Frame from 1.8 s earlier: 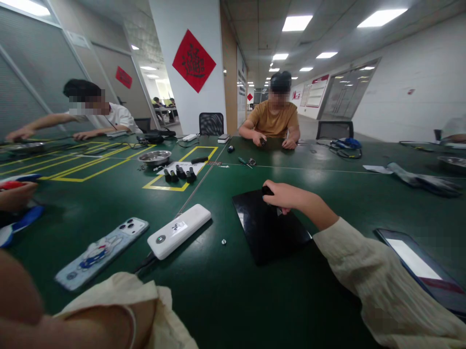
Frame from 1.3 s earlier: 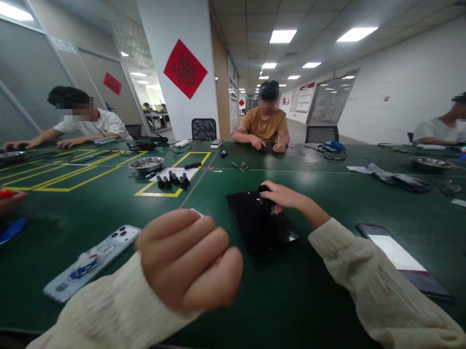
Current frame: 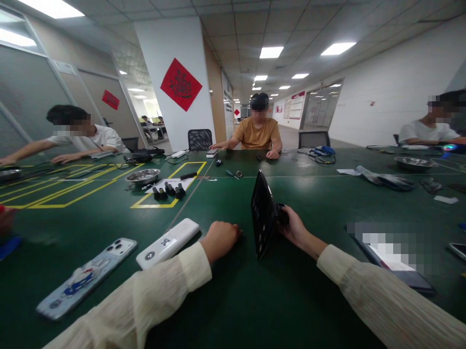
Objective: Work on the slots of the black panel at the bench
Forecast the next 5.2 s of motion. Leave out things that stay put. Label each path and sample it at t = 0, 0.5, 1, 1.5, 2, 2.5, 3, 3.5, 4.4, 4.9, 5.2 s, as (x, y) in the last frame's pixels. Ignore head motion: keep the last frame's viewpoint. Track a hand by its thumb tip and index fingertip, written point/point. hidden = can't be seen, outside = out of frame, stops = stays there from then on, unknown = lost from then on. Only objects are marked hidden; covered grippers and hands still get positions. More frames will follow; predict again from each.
small silver screw: hidden hidden hidden (240, 216) (228, 211) (231, 209) (233, 207) hidden hidden hidden hidden
left hand: (240, 232)/(233, 234) (240, 223)/(236, 226) (243, 226)/(235, 231) (241, 217)/(239, 227) (231, 206)/(229, 218) (236, 210)/(235, 219) (235, 208)/(236, 221) (247, 216)/(245, 220) (249, 216)/(247, 223) stops
right hand: (281, 209)/(277, 211) (277, 209)/(272, 209) (274, 211)/(269, 209) stops

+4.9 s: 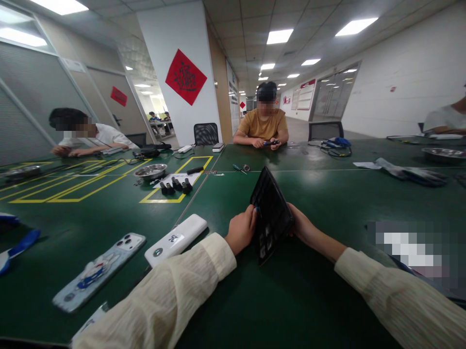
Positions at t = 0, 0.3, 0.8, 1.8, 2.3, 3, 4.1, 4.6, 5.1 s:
black panel with stand neck: (271, 213) (270, 214) (265, 217) (263, 221) stops
left hand: (258, 212)/(257, 218) (258, 212)/(257, 220) (256, 212)/(255, 222) (254, 216)/(256, 221) (254, 216)/(254, 227) stops

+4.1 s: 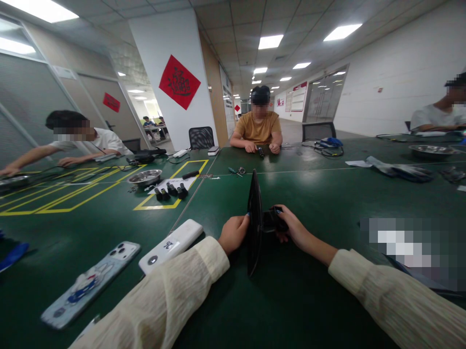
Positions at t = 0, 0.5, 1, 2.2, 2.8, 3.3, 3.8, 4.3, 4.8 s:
left hand: (249, 216)/(248, 232) (249, 216)/(250, 231) (248, 218)/(251, 230) (249, 216)/(250, 232) (250, 217)/(251, 231) (251, 215)/(251, 232) (249, 217)/(249, 232) (250, 214)/(254, 224) (247, 214)/(251, 228)

